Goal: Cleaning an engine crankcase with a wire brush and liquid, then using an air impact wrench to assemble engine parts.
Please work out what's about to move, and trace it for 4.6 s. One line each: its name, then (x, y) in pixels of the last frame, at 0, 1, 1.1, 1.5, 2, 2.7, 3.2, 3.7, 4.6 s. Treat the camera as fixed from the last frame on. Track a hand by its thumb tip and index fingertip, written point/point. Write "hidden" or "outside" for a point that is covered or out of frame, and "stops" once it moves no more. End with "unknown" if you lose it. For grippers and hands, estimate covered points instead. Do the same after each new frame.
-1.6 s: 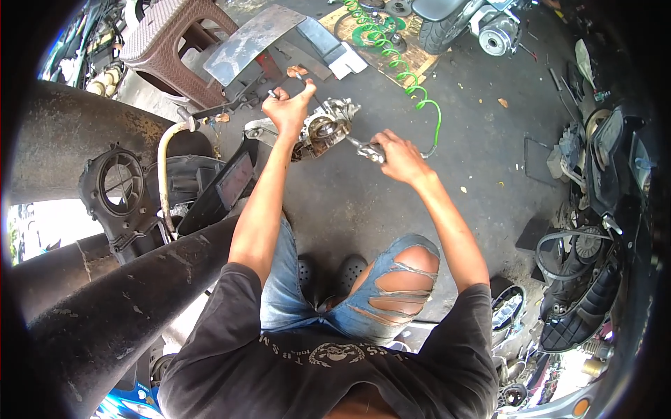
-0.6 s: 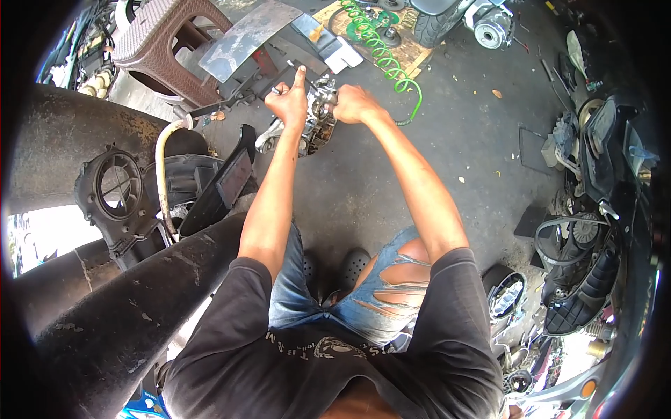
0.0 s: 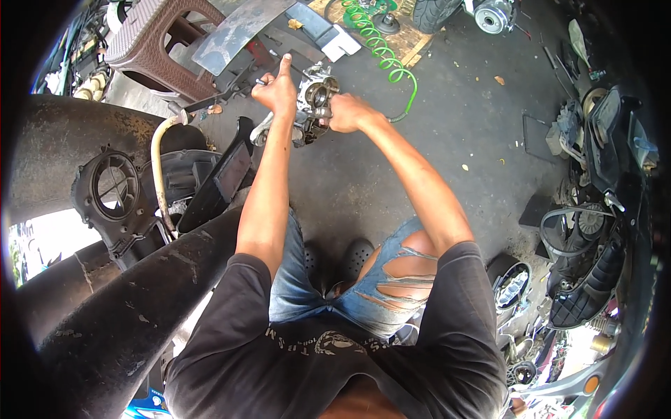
air blow gun with green coiled hose: (325, 112) (327, 128) (325, 136) (326, 149) (337, 140) (343, 112) (349, 101) (343, 123) (331, 149)
right hand: (324, 122)/(335, 113) (331, 138)/(339, 130) (334, 141)/(337, 133) (339, 150)/(334, 139) (350, 140)/(347, 129) (354, 119)/(351, 106) (362, 110)/(362, 97) (354, 125)/(354, 116) (343, 148)/(337, 138)

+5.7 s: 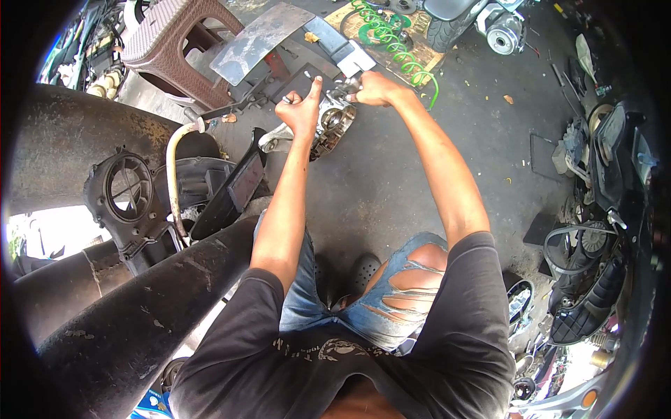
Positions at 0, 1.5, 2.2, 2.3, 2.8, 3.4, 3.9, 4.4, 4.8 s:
silver engine crankcase half: (327, 123) (329, 119) (315, 123) (311, 124) (323, 112) (324, 110) (324, 115) (313, 126) (325, 138)
air blow gun with green coiled hose: (354, 86) (379, 88) (321, 120) (315, 124) (298, 149) (290, 152) (312, 164) (359, 156) (371, 136)
left hand: (316, 78)/(297, 110) (332, 78)/(309, 101) (317, 62)/(295, 85) (316, 62)/(293, 85) (306, 57)/(282, 80) (306, 58)/(282, 83) (310, 56)/(290, 80) (303, 83)/(271, 90) (295, 94)/(271, 90)
right hand: (353, 98)/(361, 90) (375, 102)/(384, 95) (319, 131)/(330, 124) (319, 134)/(328, 128) (313, 149)/(311, 137) (306, 153)/(303, 140) (332, 164)/(328, 154) (367, 157)/(365, 148) (367, 146)/(374, 139)

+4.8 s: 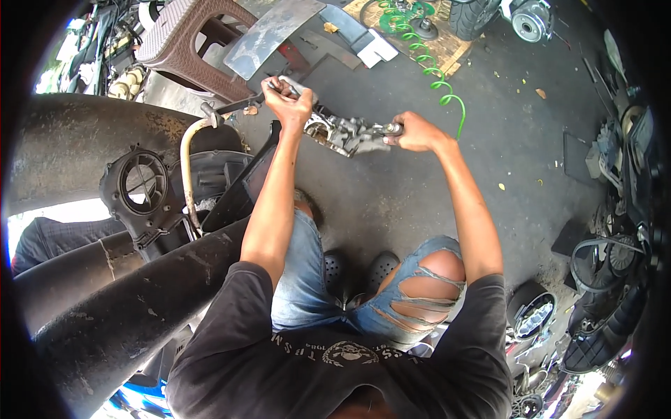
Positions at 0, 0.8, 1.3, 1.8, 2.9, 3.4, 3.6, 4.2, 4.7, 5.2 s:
silver engine crankcase half: (341, 132) (331, 128) (330, 130) (331, 131) hidden (330, 130) (328, 128) (319, 121) (313, 113) (305, 112)
air blow gun with green coiled hose: (391, 130) (355, 83) (358, 118) (349, 132) (352, 155) (357, 132) (363, 135) (400, 112) (389, 93) (402, 84)
left hand: (309, 86)/(284, 83) (302, 106)/(300, 74) (306, 109)/(290, 81) (303, 102)/(300, 92) unknown
right hand: (387, 140)/(395, 132) (352, 99)/(363, 95) (363, 128)/(369, 123) (351, 145)/(361, 136) (360, 164)/(364, 153) (367, 132)/(368, 123) (370, 138)/(374, 132) (396, 125)/(403, 117) (381, 101)/(388, 97) (390, 97)/(397, 101)

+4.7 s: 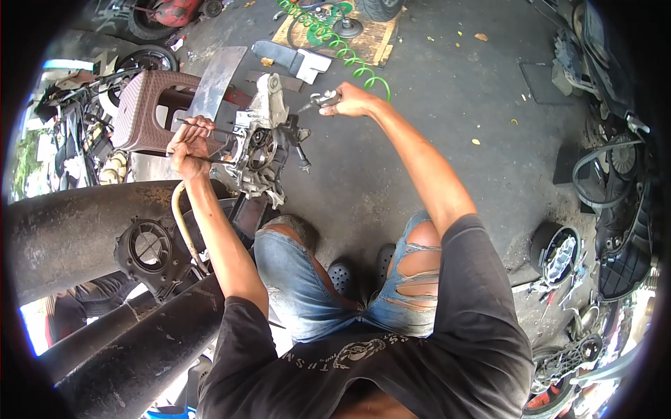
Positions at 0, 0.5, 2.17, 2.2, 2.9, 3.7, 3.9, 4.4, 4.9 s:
silver engine crankcase half: (263, 145) (252, 147) (253, 148) (254, 148) (257, 138) (255, 130) (267, 119) (271, 114) (277, 130)
air blow gun with green coiled hose: (327, 100) (333, 87) (335, 94) (336, 94) (336, 108) (339, 143) (319, 122) (320, 109) (344, 135)
left hand: (186, 145)/(195, 119) (182, 139)/(200, 118) (190, 117)/(219, 102) (191, 117)/(220, 102) (185, 103)/(216, 85) (199, 85)/(215, 65) (205, 76)/(214, 58) (210, 73)/(217, 58) (213, 81)/(208, 81)
right hand: (322, 110)/(330, 104) (327, 103)/(336, 104) (328, 106)/(333, 108) (329, 106)/(334, 108) (328, 123)/(335, 126) (336, 157)/(340, 145) (312, 134)/(318, 122) (312, 121)/(321, 111) (342, 144)/(346, 131)

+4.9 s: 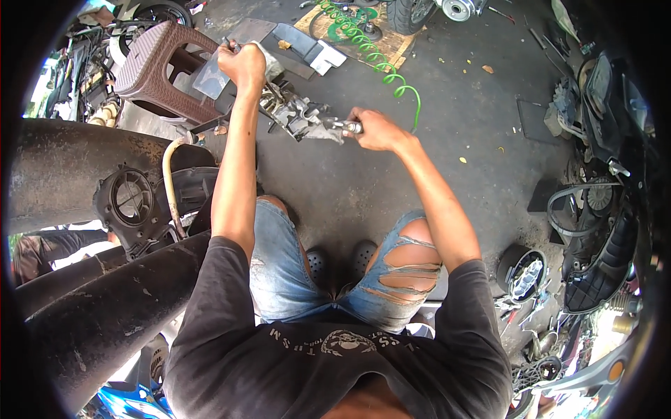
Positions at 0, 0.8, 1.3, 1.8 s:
air blow gun with green coiled hose: (351, 127) (360, 122) (351, 129) (367, 124)
left hand: (244, 45)/(238, 44) (237, 41)/(227, 45) (241, 42)/(230, 47) (204, 53)/(201, 49)
right hand: (348, 134)/(353, 124) (360, 127)/(369, 120) (350, 136)/(359, 132) (351, 128)/(352, 119)

